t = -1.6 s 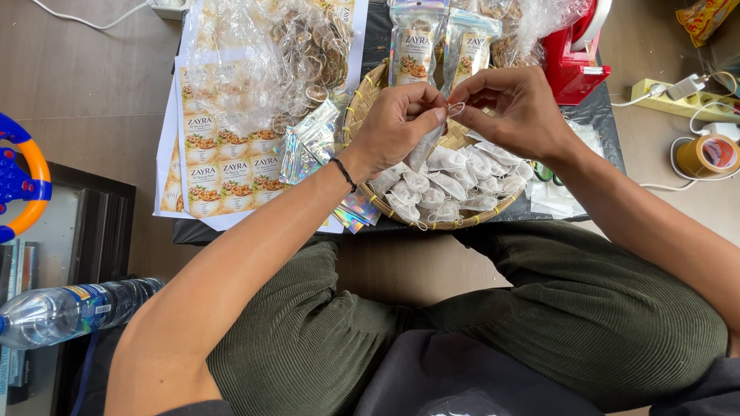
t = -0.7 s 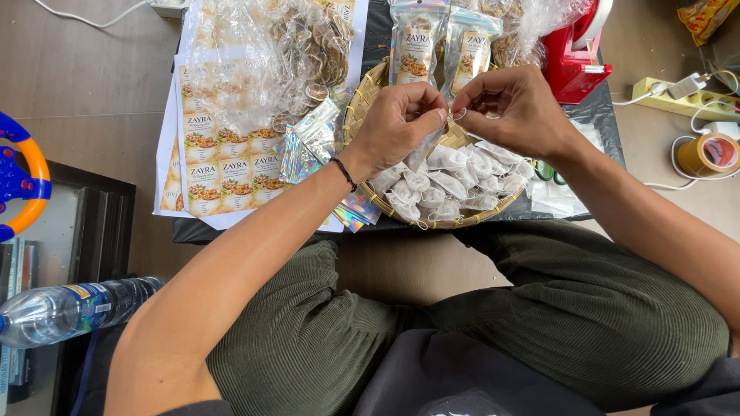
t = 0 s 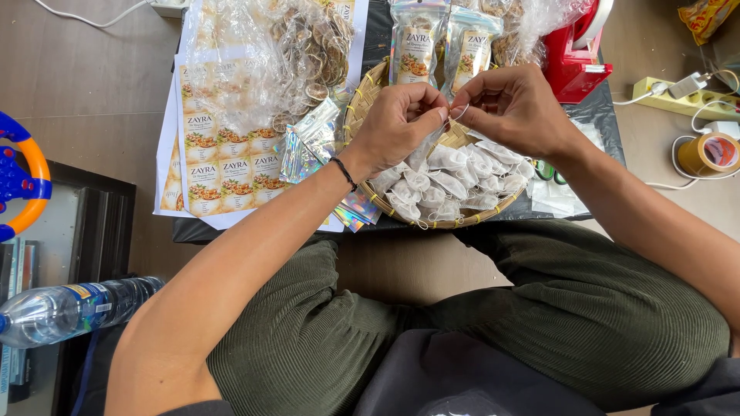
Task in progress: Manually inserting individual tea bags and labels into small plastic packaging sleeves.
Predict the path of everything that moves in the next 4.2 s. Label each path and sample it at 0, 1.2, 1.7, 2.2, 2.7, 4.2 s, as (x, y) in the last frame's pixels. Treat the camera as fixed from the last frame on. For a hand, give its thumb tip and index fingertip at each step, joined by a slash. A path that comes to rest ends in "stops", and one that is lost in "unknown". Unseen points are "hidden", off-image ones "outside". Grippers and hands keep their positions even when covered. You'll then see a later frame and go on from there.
left hand: (447, 110)/(445, 121) (453, 110)/(449, 117) (444, 103)/(442, 115) (447, 106)/(443, 117) (440, 97)/(436, 110) (444, 95)/(438, 110)
right hand: (452, 113)/(450, 112) (453, 109)/(452, 107) (453, 112)/(451, 107) (448, 114)/(450, 103) (461, 97)/(459, 95) (447, 112)/(447, 114)

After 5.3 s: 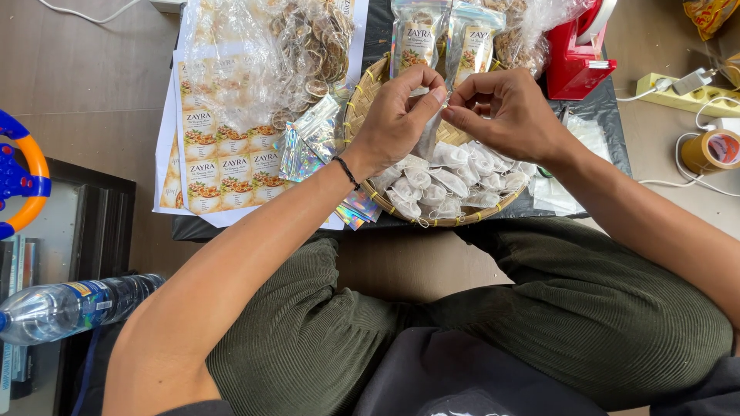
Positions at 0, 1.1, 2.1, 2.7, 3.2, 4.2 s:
white drawstring tea bag: (429, 134) (437, 126) stops
right hand: (441, 112)/(449, 120) (448, 115)/(447, 116) (453, 106)/(457, 111) (452, 104)/(460, 107) (462, 90)/(469, 102) (458, 97)/(458, 101)

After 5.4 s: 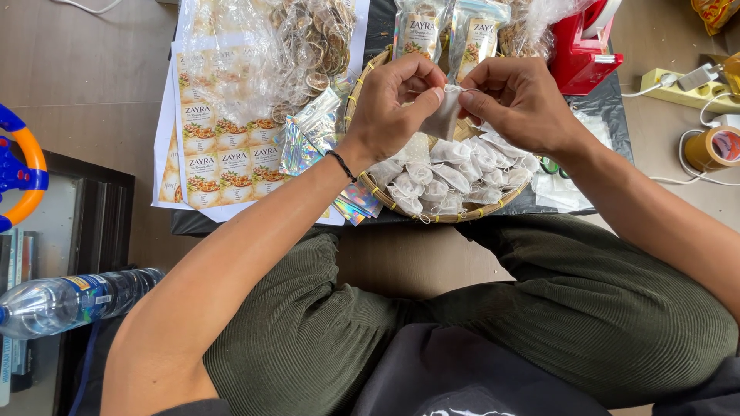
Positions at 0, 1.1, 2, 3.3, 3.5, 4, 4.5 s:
white drawstring tea bag: (443, 116) (445, 117) (441, 130) stops
right hand: (456, 100)/(459, 103) (458, 102)/(467, 108) (451, 104)/(454, 110) (458, 98)/(463, 108) (460, 97)/(463, 104) (464, 95)/(473, 106) (476, 93)/(477, 104)

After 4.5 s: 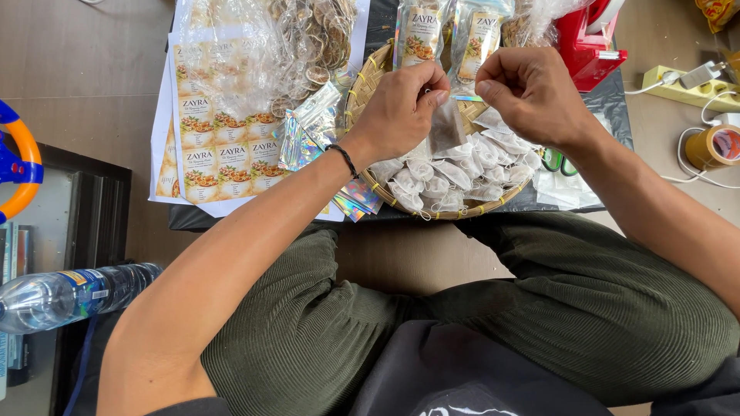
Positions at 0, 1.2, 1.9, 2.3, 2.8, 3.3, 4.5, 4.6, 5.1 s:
left hand: (439, 94)/(440, 101) (436, 95)/(435, 103) (447, 100)/(445, 109) (449, 99)/(450, 97) (442, 93)/(440, 99) (435, 97)/(429, 100) (457, 120)/(465, 90) (459, 121)/(464, 93) (455, 114)/(453, 103)
right hand: (482, 88)/(482, 99) (493, 82)/(491, 89) (460, 104)/(457, 114) (463, 101)/(465, 108) (467, 101)/(466, 101) (476, 99)/(478, 113) (474, 100)/(474, 115) (472, 100)/(477, 117) (472, 90)/(471, 93)

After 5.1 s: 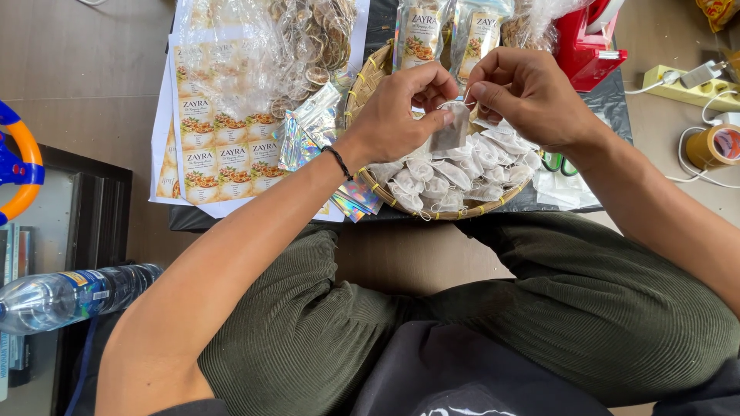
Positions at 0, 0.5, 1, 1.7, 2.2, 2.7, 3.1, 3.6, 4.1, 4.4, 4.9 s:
white drawstring tea bag: (450, 127) (450, 127) (452, 123) (448, 122) (446, 119) (449, 121) (455, 117) (455, 114) stops
left hand: (454, 114)/(451, 103) (450, 108)/(446, 98) (448, 104)/(439, 96) (445, 92)/(440, 95) (440, 87)/(436, 94) (439, 89)/(436, 95) (441, 92)/(435, 95) (440, 93)/(434, 100) (433, 95)/(427, 104) (430, 95)/(424, 101) (429, 95)/(419, 100)
right hand: (470, 90)/(470, 94) (467, 97)/(468, 101) (469, 95)/(471, 103) (474, 91)/(479, 98) (478, 88)/(463, 82) (482, 98)/(476, 97) (480, 90)/(478, 94) (482, 84)/(483, 87) (485, 93)/(487, 95) (487, 90)/(489, 94) (490, 86)/(496, 94)

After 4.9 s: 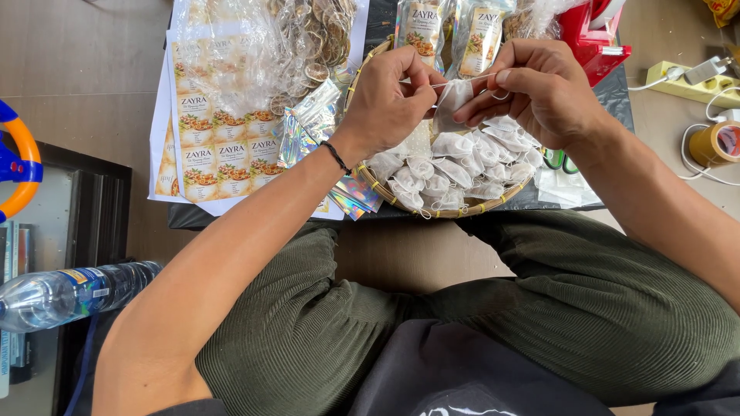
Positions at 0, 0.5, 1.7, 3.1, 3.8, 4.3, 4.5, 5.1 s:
white drawstring tea bag: (453, 106) (453, 104) (450, 103) (444, 123) (442, 93) (451, 75) (450, 83) (437, 100)
small clear plastic sleeve: hidden hidden hidden (410, 137) (416, 127) (418, 119) stops
left hand: (429, 91)/(419, 96) (422, 88)/(416, 94) (451, 100)/(436, 72) (377, 120)/(389, 131) (413, 91)/(401, 102) (414, 81)/(406, 93) (415, 79)/(404, 93) (427, 78)/(420, 93)
right hand: (491, 82)/(497, 90) (492, 81)/(496, 87) (491, 62)/(498, 49) (457, 123)/(451, 113) (464, 96)/(460, 86) (476, 83)/(477, 63) (469, 86)/(473, 73) (451, 100)/(446, 87)

